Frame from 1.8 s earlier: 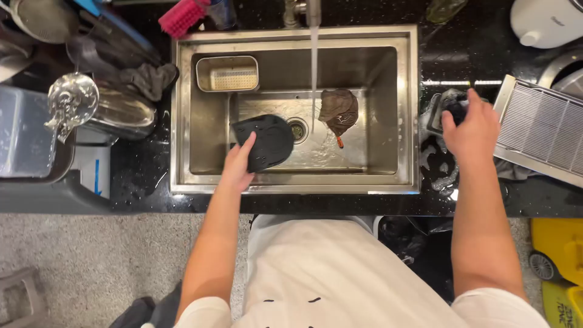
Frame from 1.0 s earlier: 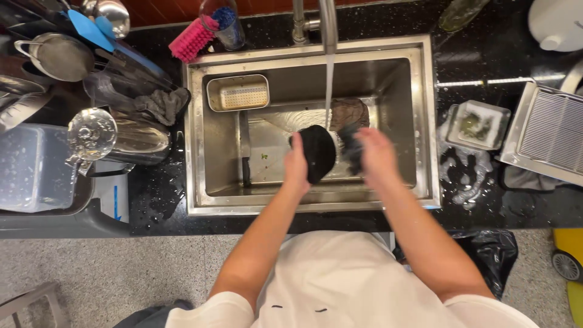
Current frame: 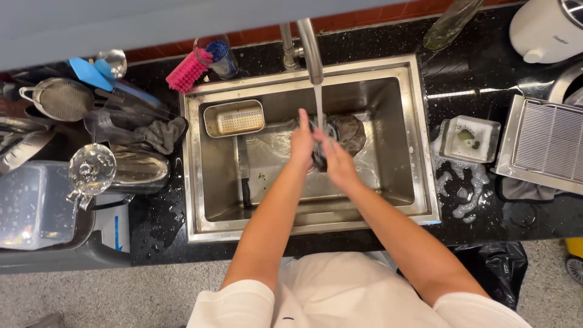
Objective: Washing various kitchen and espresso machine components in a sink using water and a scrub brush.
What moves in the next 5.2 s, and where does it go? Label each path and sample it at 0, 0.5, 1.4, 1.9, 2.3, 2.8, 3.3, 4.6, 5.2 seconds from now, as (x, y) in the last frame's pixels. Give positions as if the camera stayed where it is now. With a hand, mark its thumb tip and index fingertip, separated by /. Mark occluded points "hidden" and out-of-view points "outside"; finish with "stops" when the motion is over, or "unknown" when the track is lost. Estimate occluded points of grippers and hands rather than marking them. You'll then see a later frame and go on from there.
black scouring pad: (328, 137) (332, 131) (332, 136) (323, 142) (338, 155) (331, 132) (328, 141) (474, 137) (460, 148)
left hand: (301, 112)/(319, 127) (304, 113)/(318, 125) (298, 120)/(315, 129) (295, 125)/(316, 131) (311, 131)/(304, 136) (313, 135)/(316, 129) (303, 134)/(312, 135) (309, 124)/(321, 132) (324, 144)/(337, 158)
right hand: (328, 140)/(317, 133) (316, 132)/(309, 123) (323, 145)/(322, 132) (319, 138)/(324, 125) (331, 145)/(325, 134) (329, 140)/(332, 127) (321, 153)/(314, 136) (470, 130)/(482, 119) (324, 141)/(329, 125)

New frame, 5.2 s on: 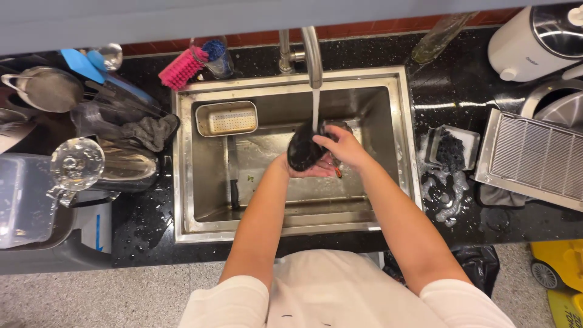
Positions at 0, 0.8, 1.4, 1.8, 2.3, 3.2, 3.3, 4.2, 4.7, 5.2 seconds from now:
black rubber mat: (306, 146) (323, 135) (306, 142) (312, 133) (337, 133) (189, 152) (83, 170) (44, 206) stops
left hand: (318, 144)/(329, 158) (297, 125)/(302, 124) (294, 120)/(300, 123) (300, 123)/(301, 119) (322, 130)/(326, 130) (170, 182)/(172, 164) (77, 208)/(76, 192) (89, 233)/(57, 225) (254, 215)/(251, 210) (330, 191)/(328, 185)
right hand: (319, 139)/(323, 124) (342, 131)/(337, 128) (322, 145)/(312, 151) (328, 140)/(333, 129) (348, 129)/(346, 123) (340, 166)/(340, 167) (344, 166)/(343, 167) (352, 156)/(355, 154) (505, 174)/(511, 170) outside

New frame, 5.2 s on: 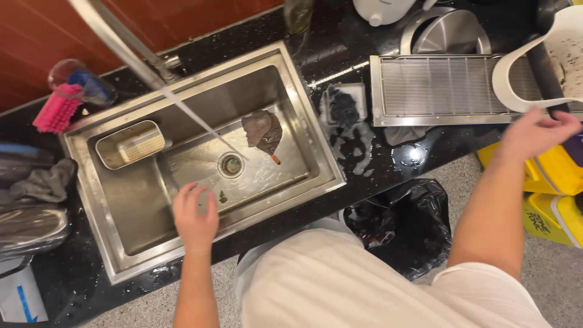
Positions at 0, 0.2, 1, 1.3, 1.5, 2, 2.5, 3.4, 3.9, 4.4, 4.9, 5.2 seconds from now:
black scouring pad: (343, 107) (343, 107) (343, 107) (343, 107) (343, 107) (343, 107) (343, 107) (334, 101) (339, 98) (339, 97) (229, 156) (214, 157)
white knock box frame with black bar: (549, 66) (549, 66) (479, 55) (444, 50) (297, 117) (234, 159) (242, 139) (239, 129) (242, 134) (240, 139) (237, 148) (235, 146)
left hand: (211, 194)/(205, 189) (214, 200)/(208, 195) (224, 205)/(219, 202) (208, 197)/(196, 183) (189, 191)/(182, 168) (192, 183)/(201, 176) (193, 158)/(218, 155) (198, 158)/(217, 148) (195, 160)/(223, 153) (201, 166)/(221, 163) (212, 181)/(218, 171) (210, 184)/(215, 173)
right hand: (538, 112)/(557, 110) outside/(574, 96) unknown

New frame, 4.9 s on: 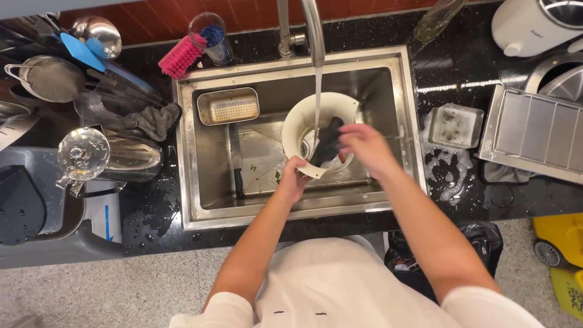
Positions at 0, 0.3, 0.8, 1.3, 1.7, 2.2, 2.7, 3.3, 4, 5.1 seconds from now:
black scouring pad: (330, 142) (318, 139) (324, 135) (320, 147) (310, 120) (253, 158) (240, 160) (250, 149) (248, 171) hidden
white knock box frame with black bar: (321, 134) (319, 132) (328, 138) (321, 127) (324, 120) (270, 142) (275, 147) (265, 144) (266, 150) (282, 153)
left hand: (301, 161)/(303, 152) (299, 163)/(302, 153) (306, 163)/(294, 131) (296, 149)/(294, 135) (304, 159)/(301, 144) (258, 173)/(261, 165) (254, 181)/(262, 167) (249, 178)/(256, 170) (222, 171)/(243, 157) (230, 177)/(251, 164)
right hand: (347, 140)/(345, 129) (318, 151)/(319, 129) (323, 156)/(309, 140) (318, 149)/(319, 136) (300, 122)/(303, 117) (249, 160)/(244, 147) (231, 164)/(232, 152) (243, 148)/(248, 139) (245, 180)/(238, 170) (268, 194)/(260, 169)

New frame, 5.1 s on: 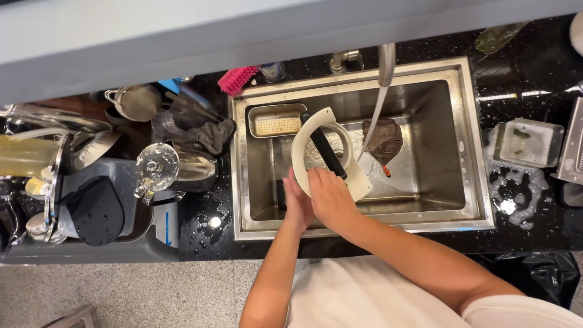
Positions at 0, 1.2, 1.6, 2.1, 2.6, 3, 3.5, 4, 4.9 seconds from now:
black scouring pad: hidden (320, 164) (304, 178) (293, 168) (328, 165) (361, 126) (356, 133) (357, 140) (360, 132)
white knock box frame with black bar: (329, 157) (306, 163) (300, 161) (302, 152) (290, 152) (284, 154) (287, 153) (350, 133) (376, 130)
left hand: (279, 177)/(297, 166) (269, 179)/(293, 159) (266, 178)/(286, 158) (264, 172)/(279, 147) (257, 168)/(270, 145) (251, 170)/(265, 148) (261, 168)/(284, 150) (318, 141)/(337, 136) (341, 136)/(345, 127)
right hand: (315, 196)/(309, 171) (310, 192)/(307, 173) (308, 198)/(294, 180) (298, 198)/(288, 166) (331, 175)/(333, 154) (357, 116)/(365, 114) (353, 117)/(355, 121) (355, 155)/(350, 140) (356, 147)/(355, 123)

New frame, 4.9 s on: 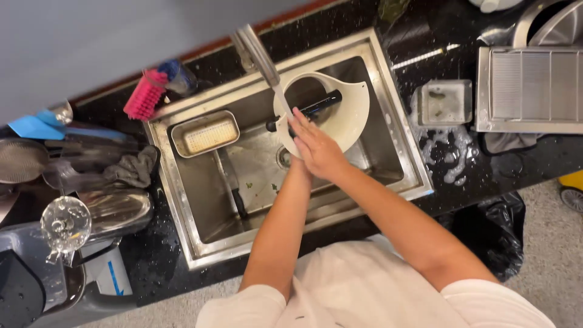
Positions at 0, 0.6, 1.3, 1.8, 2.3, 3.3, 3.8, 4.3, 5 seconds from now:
black scouring pad: (295, 130) (301, 132) (302, 139) (322, 124) (324, 121) (307, 93) (345, 116) (336, 139) (335, 127)
white knock box frame with black bar: (322, 113) (326, 108) (320, 114) (288, 112) (303, 116) (311, 139) (302, 145) (296, 148) (269, 139)
left hand: (290, 128)/(292, 117) (302, 124)/(299, 114) (276, 129)/(295, 120) (257, 129)/(276, 115) (270, 133)/(291, 121) (296, 155)/(289, 143) (258, 142)/(274, 156) (234, 131)/(264, 153) (257, 154)/(261, 162)
right hand: (297, 146)/(287, 122) (302, 148)/(290, 126) (313, 151)/(302, 134) (331, 164)/(305, 137) (319, 160)/(308, 137) (306, 102)/(297, 96) (345, 102)/(341, 93) (326, 130)/(317, 119) (343, 118)/(339, 107)

